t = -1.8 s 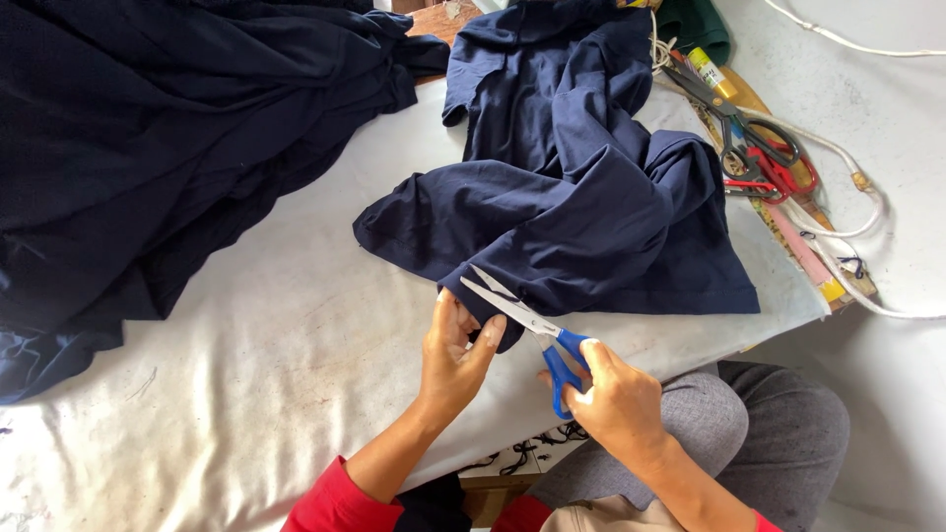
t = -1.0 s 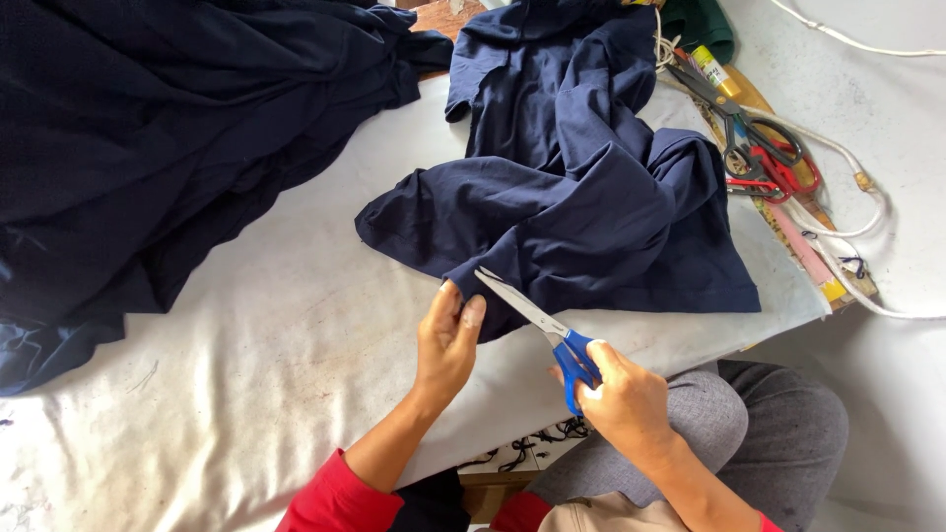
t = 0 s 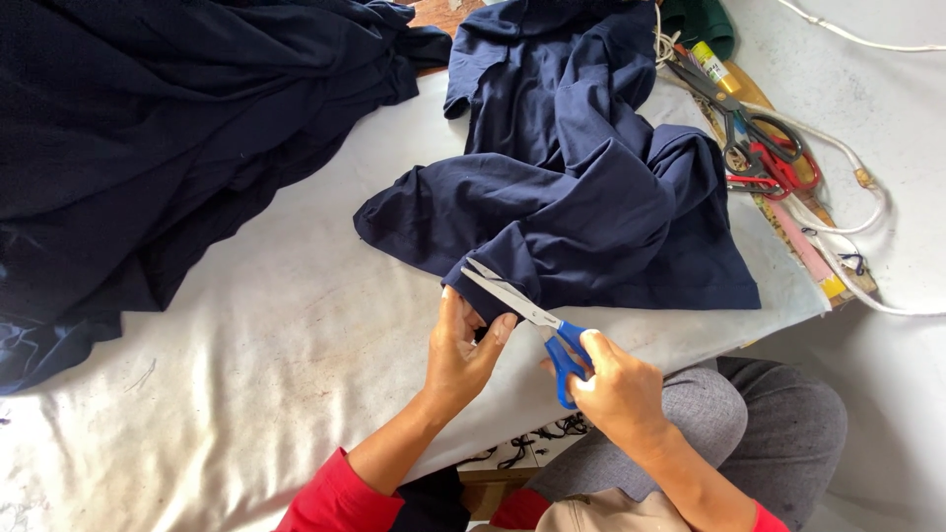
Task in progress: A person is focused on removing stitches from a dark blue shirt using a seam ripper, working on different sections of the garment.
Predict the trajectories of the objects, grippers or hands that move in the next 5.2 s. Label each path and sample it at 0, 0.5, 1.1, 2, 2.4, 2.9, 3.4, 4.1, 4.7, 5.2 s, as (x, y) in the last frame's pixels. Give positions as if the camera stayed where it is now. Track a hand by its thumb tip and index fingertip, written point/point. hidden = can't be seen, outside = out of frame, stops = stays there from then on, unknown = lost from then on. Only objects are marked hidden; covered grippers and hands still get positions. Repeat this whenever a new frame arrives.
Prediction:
left hand: (512, 317)/(490, 277) (511, 319)/(488, 267) (500, 309)/(485, 272) (508, 316)/(490, 271) (496, 307)/(479, 267) (510, 314)/(487, 272) (517, 326)/(469, 262) (496, 307)/(460, 260) (510, 319)/(462, 261) (517, 328)/(485, 280)
right hand: (549, 366)/(585, 356) (556, 361)/(591, 356) (559, 362)/(589, 358) (552, 359)/(585, 353) (548, 371)/(587, 359) (541, 365)/(582, 356) (555, 359)/(575, 350) (568, 361)/(578, 351) (550, 358)/(574, 351) (569, 360)/(580, 351)

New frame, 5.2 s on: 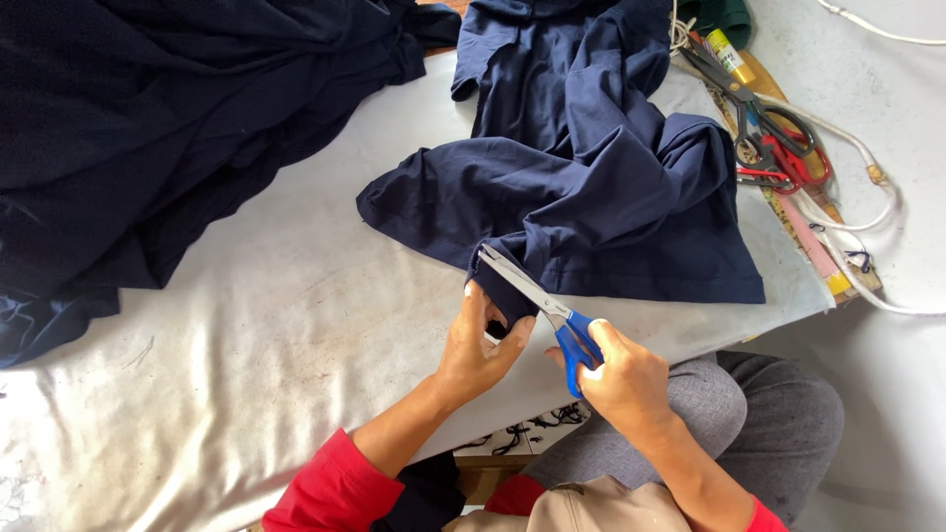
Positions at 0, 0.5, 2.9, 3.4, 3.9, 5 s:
dark blue long-sleeved shirt: (587, 176) (576, 175) (516, 111) (484, 227) (492, 210) (493, 200)
blue-handled scissors: (554, 310) (604, 286) hidden hidden (739, 404) (715, 401)
left hand: (523, 321)/(493, 272) (386, 225)/(370, 205) (447, 143)/(469, 122) (416, 142)/(392, 167) (403, 84)/(401, 104) (471, 124)/(475, 85)
right hand: (574, 355)/(585, 346) (585, 331)/(600, 335) unknown

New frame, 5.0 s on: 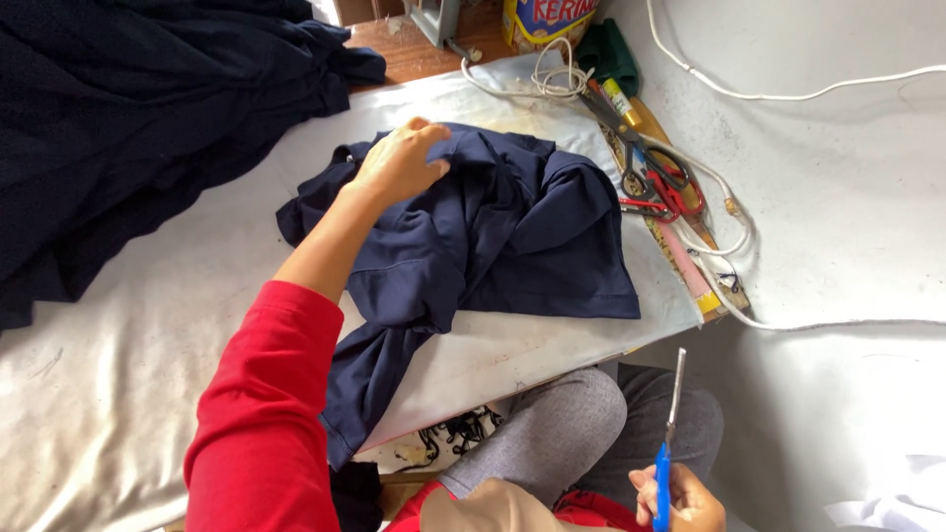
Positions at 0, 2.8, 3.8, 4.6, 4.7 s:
dark blue long-sleeved shirt: (466, 236) (469, 218) (463, 208) (463, 194) (462, 193)
blue-handled scissors: (670, 429) (646, 412) (655, 433) (642, 411) (644, 410)
left hand: (444, 168)/(449, 133) (493, 124)/(545, 43) (471, 161)/(454, 169) (390, 200)/(383, 219) (389, 201)/(387, 215)
right hand: (632, 472)/(637, 486) (616, 455)/(624, 465) (619, 469)/(624, 482) (608, 457)/(612, 466) (610, 456)/(614, 465)

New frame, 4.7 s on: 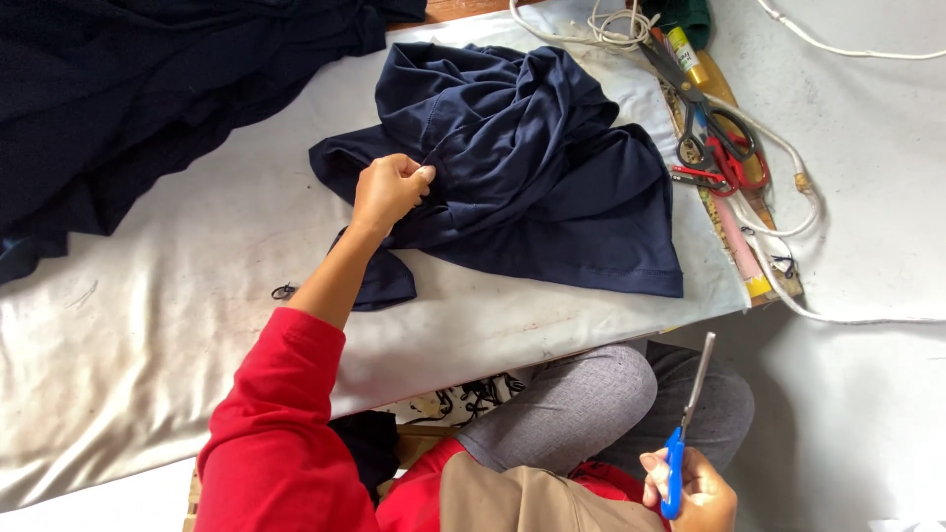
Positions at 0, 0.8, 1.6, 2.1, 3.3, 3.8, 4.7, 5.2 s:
dark blue long-sleeved shirt: (510, 166) (510, 200) (481, 194) (512, 187) (549, 191) stops
blue-handled scissors: (686, 415) (632, 402) (541, 147) (539, 341) (547, 377) (543, 374) (553, 380) (555, 384)
left hand: (430, 170)/(427, 185) (379, 317)/(379, 308) (391, 330)/(380, 337) (441, 325)/(448, 297) (481, 333)/(461, 284) (492, 344)/(471, 290) (496, 351)/(485, 308) (503, 363)/(489, 316)
right hand: (643, 458)/(647, 467) (608, 455)/(614, 461) (552, 172)/(571, 179) (528, 409)/(560, 402) (556, 416)/(584, 430) (566, 418)/(582, 425) (556, 415)/(591, 429) (555, 416)/(594, 435)

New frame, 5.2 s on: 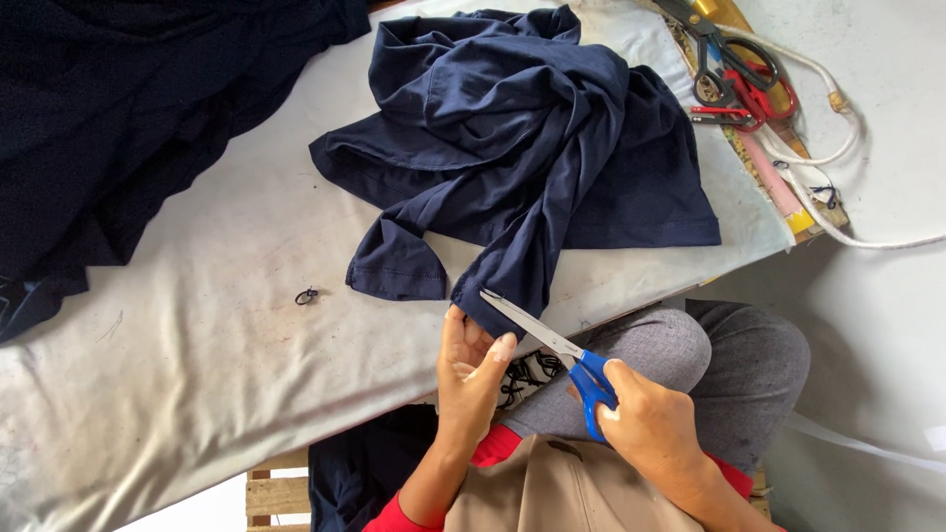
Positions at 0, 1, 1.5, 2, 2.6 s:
dark blue long-sleeved shirt: (532, 145) (519, 149) (504, 144) (476, 157) (484, 160)
blue-handled scissors: (569, 352) (592, 344) (682, 260) (749, 144) (742, 159)
left hand: (510, 336)/(490, 291) (504, 343)/(506, 341) (455, 341)/(436, 337) (127, 255)/(133, 256) (496, 256)/(496, 249)
right hand: (575, 384)/(616, 398) (579, 388)/(623, 400) (642, 315)/(652, 307) (760, 189)/(781, 176) (674, 252)/(673, 239)

